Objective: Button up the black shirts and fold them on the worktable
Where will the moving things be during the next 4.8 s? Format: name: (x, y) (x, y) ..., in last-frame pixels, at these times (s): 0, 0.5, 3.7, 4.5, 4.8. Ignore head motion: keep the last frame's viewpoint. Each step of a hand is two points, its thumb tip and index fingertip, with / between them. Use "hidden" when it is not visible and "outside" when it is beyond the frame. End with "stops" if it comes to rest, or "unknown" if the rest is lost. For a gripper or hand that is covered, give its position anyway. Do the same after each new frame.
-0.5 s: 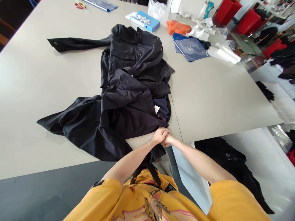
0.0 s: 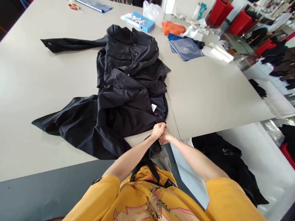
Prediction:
left hand: (165, 125)/(168, 129) (163, 125)/(166, 128) (166, 123)/(167, 127) (157, 126)/(159, 127) (152, 138)/(152, 135)

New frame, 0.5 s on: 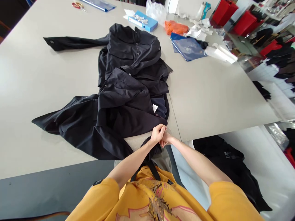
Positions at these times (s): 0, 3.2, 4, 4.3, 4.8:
black shirt with printed lining: (112, 114) (113, 110) (113, 116) (117, 115) (122, 115)
left hand: (164, 127)/(167, 130) (167, 124)/(167, 129) (158, 128)/(160, 129) (152, 139)/(153, 137) (158, 152)/(157, 152)

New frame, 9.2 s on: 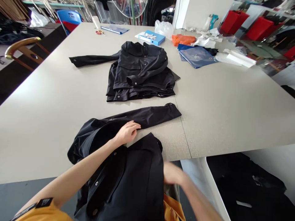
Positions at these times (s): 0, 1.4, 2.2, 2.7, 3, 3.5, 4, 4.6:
black shirt with printed lining: (124, 160) (127, 92) (125, 104) (123, 105) (123, 103) (126, 101) (126, 107) (123, 107)
left hand: (135, 130)/(141, 128) (133, 119)/(138, 114) (147, 166)/(152, 165) (150, 169)/(155, 168) (159, 165)/(163, 160) (164, 163)/(163, 163) (163, 184)/(165, 179) (164, 178)/(155, 175)

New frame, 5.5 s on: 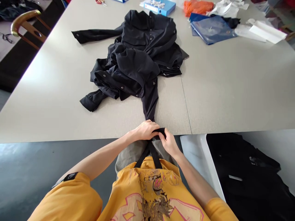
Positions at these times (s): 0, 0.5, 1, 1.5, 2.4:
left hand: (159, 132)/(156, 133) (162, 124)/(163, 122) (143, 109)/(144, 111) (156, 123)/(155, 121) (156, 120)/(157, 122)
right hand: (160, 132)/(161, 135) (167, 124)/(165, 124) (168, 119)/(165, 120) (159, 119)/(156, 121) (158, 121)/(156, 119)

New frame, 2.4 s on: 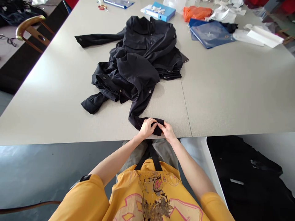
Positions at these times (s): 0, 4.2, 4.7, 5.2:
left hand: (157, 123)/(157, 124) (162, 117)/(166, 117) (157, 127)/(157, 126) (157, 137)/(153, 137)
right hand: (158, 124)/(156, 122) (158, 123)/(162, 131) (162, 123)/(161, 129) (155, 130)/(163, 138)

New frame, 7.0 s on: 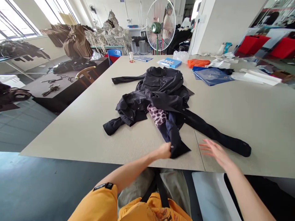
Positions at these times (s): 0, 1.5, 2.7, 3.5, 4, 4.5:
black shirt with printed lining: (154, 110) (161, 142) (183, 154) (167, 151) (167, 150) (157, 145)
left hand: (166, 147)/(169, 145) (99, 91)/(106, 93) (134, 149)/(138, 145) (140, 161)/(142, 161) (146, 139)/(153, 138) (139, 110)/(140, 116)
right hand: (210, 140)/(208, 141) (198, 148)/(190, 146) (294, 150)/(289, 144) (169, 158)/(167, 155) (144, 167)/(147, 176) (138, 185)/(139, 193)

